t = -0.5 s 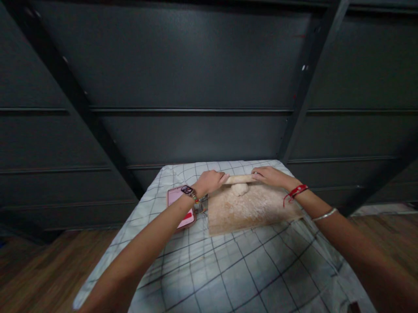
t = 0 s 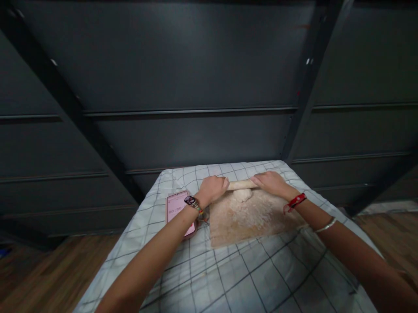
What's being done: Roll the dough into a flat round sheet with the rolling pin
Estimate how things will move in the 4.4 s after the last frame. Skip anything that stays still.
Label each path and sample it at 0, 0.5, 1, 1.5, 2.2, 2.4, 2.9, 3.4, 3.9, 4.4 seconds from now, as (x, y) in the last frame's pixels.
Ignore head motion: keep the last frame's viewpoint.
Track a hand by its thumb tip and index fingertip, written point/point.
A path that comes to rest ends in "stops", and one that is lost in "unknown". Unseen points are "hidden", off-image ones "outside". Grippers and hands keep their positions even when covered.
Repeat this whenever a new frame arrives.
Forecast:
wooden rolling pin: (241, 184) (241, 191) (245, 191) (243, 186) (244, 185) (244, 186) (245, 193) (246, 207) (251, 174) (246, 192)
left hand: (227, 180)/(221, 187) (226, 189)/(222, 192) (232, 190)/(226, 191) (234, 183)/(226, 188) (229, 182)/(226, 186) (229, 184)/(225, 186) (232, 193)/(228, 192) (235, 215)/(231, 209) (230, 170)/(227, 170) (229, 188)/(233, 185)
right hand: (253, 181)/(256, 183) (252, 187)/(255, 190) (295, 150)/(268, 157) (253, 181)/(257, 182) (256, 181)/(258, 181) (256, 182)/(261, 184) (257, 190)/(262, 191) (262, 209)/(266, 201) (268, 164)/(273, 167) (258, 182)/(264, 187)

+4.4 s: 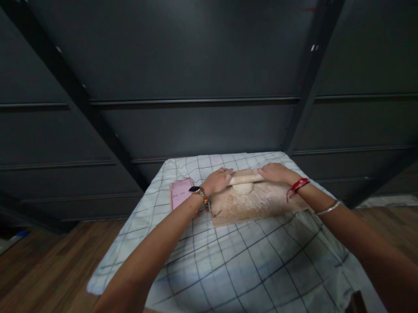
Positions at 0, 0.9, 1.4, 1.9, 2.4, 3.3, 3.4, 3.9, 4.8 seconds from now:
wooden rolling pin: (246, 179) (245, 179) (247, 188) (247, 179) (242, 180) (241, 182) (241, 185) (241, 176) (244, 185)
left hand: (230, 175)/(234, 173) (229, 174)/(232, 168) (232, 193)/(233, 181) (228, 180)/(229, 171) (228, 168)/(230, 164) (228, 177)/(228, 176) (228, 182)/(228, 177) (228, 163)/(228, 164) (232, 182)/(231, 176)
right hand: (257, 170)/(264, 175) (260, 174)/(263, 175) (264, 186)/(265, 187) (265, 174)/(269, 176) (254, 170)/(255, 174) (253, 180)/(251, 179) (254, 187)/(251, 183) (249, 167)/(247, 163) (252, 186)/(248, 179)

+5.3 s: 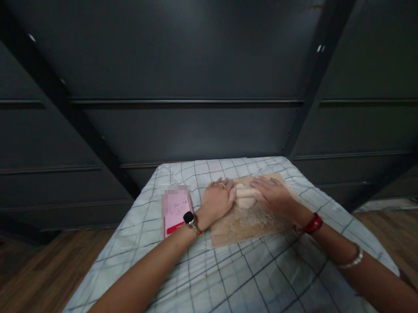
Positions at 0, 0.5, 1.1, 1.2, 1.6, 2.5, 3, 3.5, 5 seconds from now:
wooden rolling pin: (245, 193) (244, 187) (243, 188) (243, 193) (246, 195) (245, 199) (246, 191) (245, 192) (242, 205)
left hand: (234, 191)/(232, 184) (235, 185)/(231, 182) (234, 182)/(229, 184) (235, 189)/(230, 187) (236, 183)/(234, 184) (235, 181)/(237, 183) (235, 175)/(237, 176) (233, 177)/(235, 177) (226, 192)/(229, 186)
right hand: (256, 195)/(250, 188) (251, 182)/(245, 179) (249, 181)/(246, 179) (251, 190)/(250, 187) (256, 200)/(261, 194) (251, 211)/(258, 203) (260, 194)/(262, 195) (259, 193)/(261, 197) (258, 212)/(263, 211)

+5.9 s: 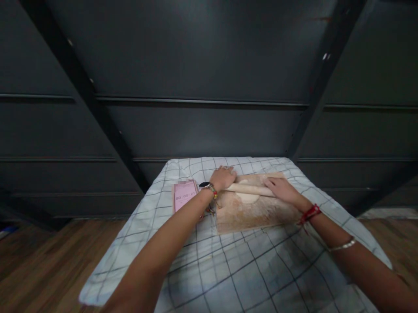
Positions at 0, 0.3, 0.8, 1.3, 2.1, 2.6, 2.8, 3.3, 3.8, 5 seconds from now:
wooden rolling pin: (249, 190) (247, 197) (248, 190) (247, 192) (255, 181) (255, 178) (255, 176) (245, 187) (241, 182) (247, 186)
left hand: (235, 174)/(234, 175) (235, 184)/(234, 185) (235, 172)/(235, 172) (237, 176)/(237, 180) (249, 175)/(245, 169) (246, 172)/(242, 172) (241, 168)/(241, 169) (235, 178)/(236, 173) (230, 166)/(229, 166) (238, 181)/(235, 183)
right hand: (264, 183)/(265, 190) (266, 199)/(266, 200) (265, 180)/(265, 188) (262, 192)/(263, 189) (267, 183)/(266, 187) (266, 177)/(268, 181) (265, 176)/(270, 174) (255, 183)/(256, 181) (250, 170)/(247, 173) (257, 179)/(257, 181)

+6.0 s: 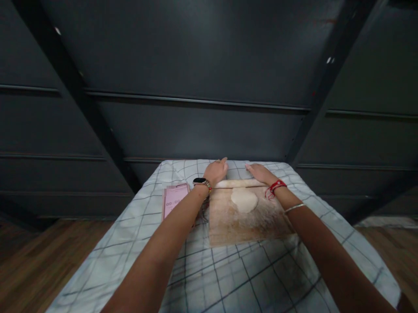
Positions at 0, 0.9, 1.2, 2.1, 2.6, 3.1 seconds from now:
wooden rolling pin: (238, 183) (244, 201) (240, 189) (236, 183) (237, 187) (237, 189)
left hand: (226, 164)/(227, 160) (235, 208)/(234, 191) (231, 179)/(230, 173) (230, 168)/(227, 171) (231, 181)/(230, 184) (231, 183)/(232, 180)
right hand: (246, 166)/(247, 171) (253, 206)/(250, 194) (245, 182)/(244, 182) unknown

